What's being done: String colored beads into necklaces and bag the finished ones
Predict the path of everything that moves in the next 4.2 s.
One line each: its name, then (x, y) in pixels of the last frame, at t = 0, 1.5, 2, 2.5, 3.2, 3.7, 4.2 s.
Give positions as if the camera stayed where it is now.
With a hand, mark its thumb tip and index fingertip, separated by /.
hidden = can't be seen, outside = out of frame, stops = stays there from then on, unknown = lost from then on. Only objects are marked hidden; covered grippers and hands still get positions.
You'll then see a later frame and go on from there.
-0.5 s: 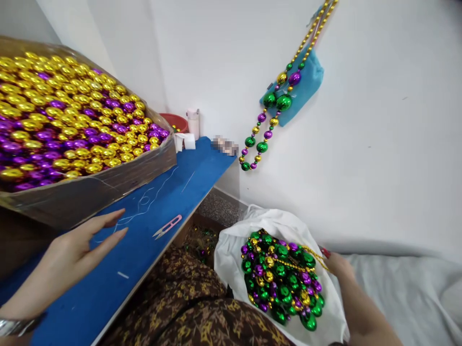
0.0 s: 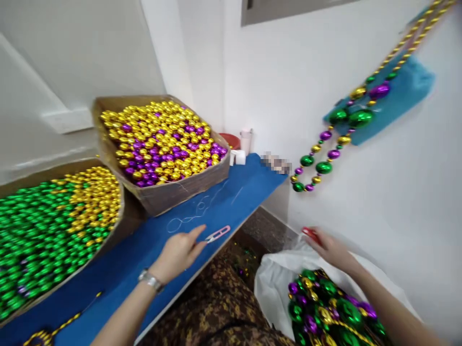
white sack of bead necklaces: (328, 298) (330, 285) (335, 299) (343, 303) (365, 256) (365, 260) (406, 332)
red lighter: (310, 234) (224, 213) stops
left hand: (204, 242)/(206, 227) (271, 273)/(274, 268) (290, 252)/(294, 241) (293, 245)/(298, 230) (314, 237)/(335, 216) (323, 261)/(351, 239) (330, 269)/(357, 247)

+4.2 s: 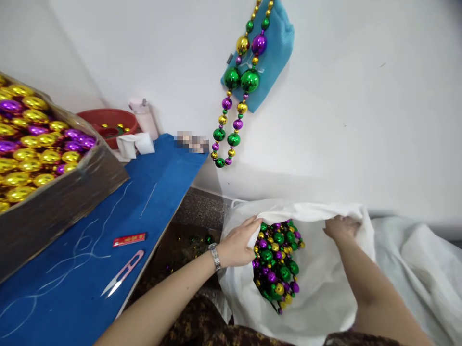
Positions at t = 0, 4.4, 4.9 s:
left hand: (248, 251)/(264, 218) outside outside
right hand: (313, 219)/(316, 213) (136, 246)/(140, 237) (97, 230)/(100, 223)

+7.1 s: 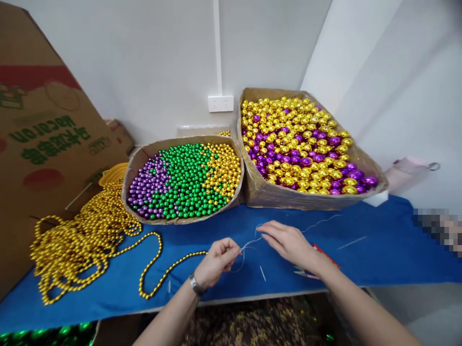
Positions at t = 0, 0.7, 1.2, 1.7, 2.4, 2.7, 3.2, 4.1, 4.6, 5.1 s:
long strand of small gold beads: (153, 264) (154, 264) (152, 264) (151, 264) (150, 265) (150, 265) (148, 265) (147, 270) (165, 273) (159, 280)
left hand: (241, 247)/(238, 254) (243, 249)/(241, 254) (251, 250)/(250, 252) (249, 253)/(247, 259) (246, 248)/(244, 256) (244, 251)/(248, 256) (244, 249)/(244, 258) (233, 260)/(235, 257) (170, 277)/(171, 279) (167, 283)/(167, 287)
right hand: (267, 233)/(259, 230) (257, 248)/(258, 258) (252, 252)/(244, 247) (255, 250)/(249, 252) (253, 256)/(246, 249) (252, 253)/(246, 250) (256, 241)/(252, 245) (240, 248)/(237, 251) (274, 258)/(277, 262) (268, 268)/(271, 273)

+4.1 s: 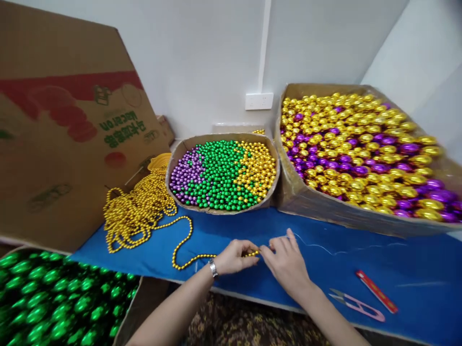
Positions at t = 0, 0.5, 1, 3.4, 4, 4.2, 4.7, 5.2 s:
pink thread snips: (358, 305) (358, 305) (358, 305) (358, 305) (330, 268) (281, 243) (267, 234) (304, 234)
long strand of small gold beads: (184, 245) (196, 253) (189, 258) (169, 227) (171, 224) (166, 224) (164, 226) (190, 230)
short gold bead strand on thread: hidden hidden hidden (332, 232) (372, 232) stops
left hand: (260, 259)/(261, 256) (199, 257)/(199, 260) (196, 262)/(195, 266) (201, 223)/(197, 226) (210, 225)/(206, 231) (208, 225)/(204, 231) (206, 224)/(202, 229) (229, 228)/(229, 225)
right hand: (268, 249)/(265, 251) (306, 269)/(309, 274) (297, 278)/(299, 284) (365, 237)/(366, 235) (340, 275)/(323, 263) (287, 249)/(281, 240) (270, 237)/(268, 231) (299, 238)/(300, 234)

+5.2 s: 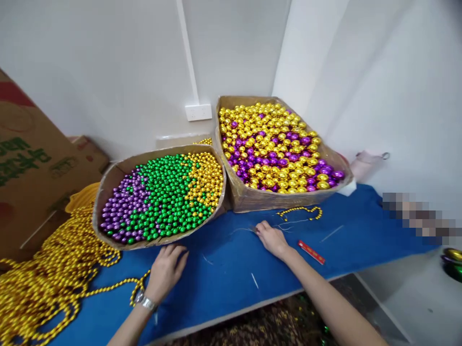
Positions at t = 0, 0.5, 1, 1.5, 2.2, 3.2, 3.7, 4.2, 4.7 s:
pink thread snips: (257, 231) (300, 266) (366, 322) (337, 308) (337, 253) (346, 266) stops
short gold bead strand on thread: (301, 210) (301, 214) (302, 212) (302, 213) (296, 222) (256, 231) stops
long beading needle: (332, 234) (332, 234) (332, 234) (332, 234) (332, 234) (268, 261) (265, 262) stops
left hand: (187, 254)/(188, 250) (309, 281)/(312, 287) (325, 294)/(322, 300) (329, 295)/(324, 299) (247, 215)/(246, 211) (257, 259)/(258, 257) (254, 263)/(257, 258) stops
right hand: (255, 235)/(256, 231) (342, 336)/outside (368, 327)/(356, 314) (340, 311)/(333, 307) (335, 251)/(336, 244) (281, 273)/(272, 270) (277, 275)/(269, 271) stops

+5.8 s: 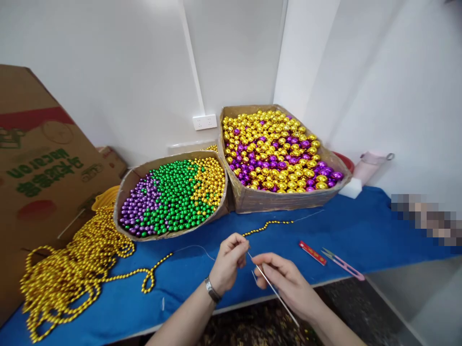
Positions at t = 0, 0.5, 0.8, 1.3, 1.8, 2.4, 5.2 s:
short gold bead strand on thread: (266, 226) (272, 227) (300, 233) (269, 238) (281, 231) (283, 231) hidden
long beading needle: (274, 291) (289, 186) (310, 125) (252, 189) (216, 228) (213, 234) hidden
left hand: (250, 242)/(246, 248) (228, 240)/(231, 245) (230, 249)/(232, 249) (214, 241)/(213, 239) (172, 216)/(177, 215) (173, 217)/(180, 217) (252, 182)/(259, 174)
right hand: (261, 263)/(251, 256) (275, 192)/(269, 196) (295, 141)/(292, 148) (256, 200)/(255, 196) (231, 238)/(225, 237) (231, 243)/(224, 243) unknown

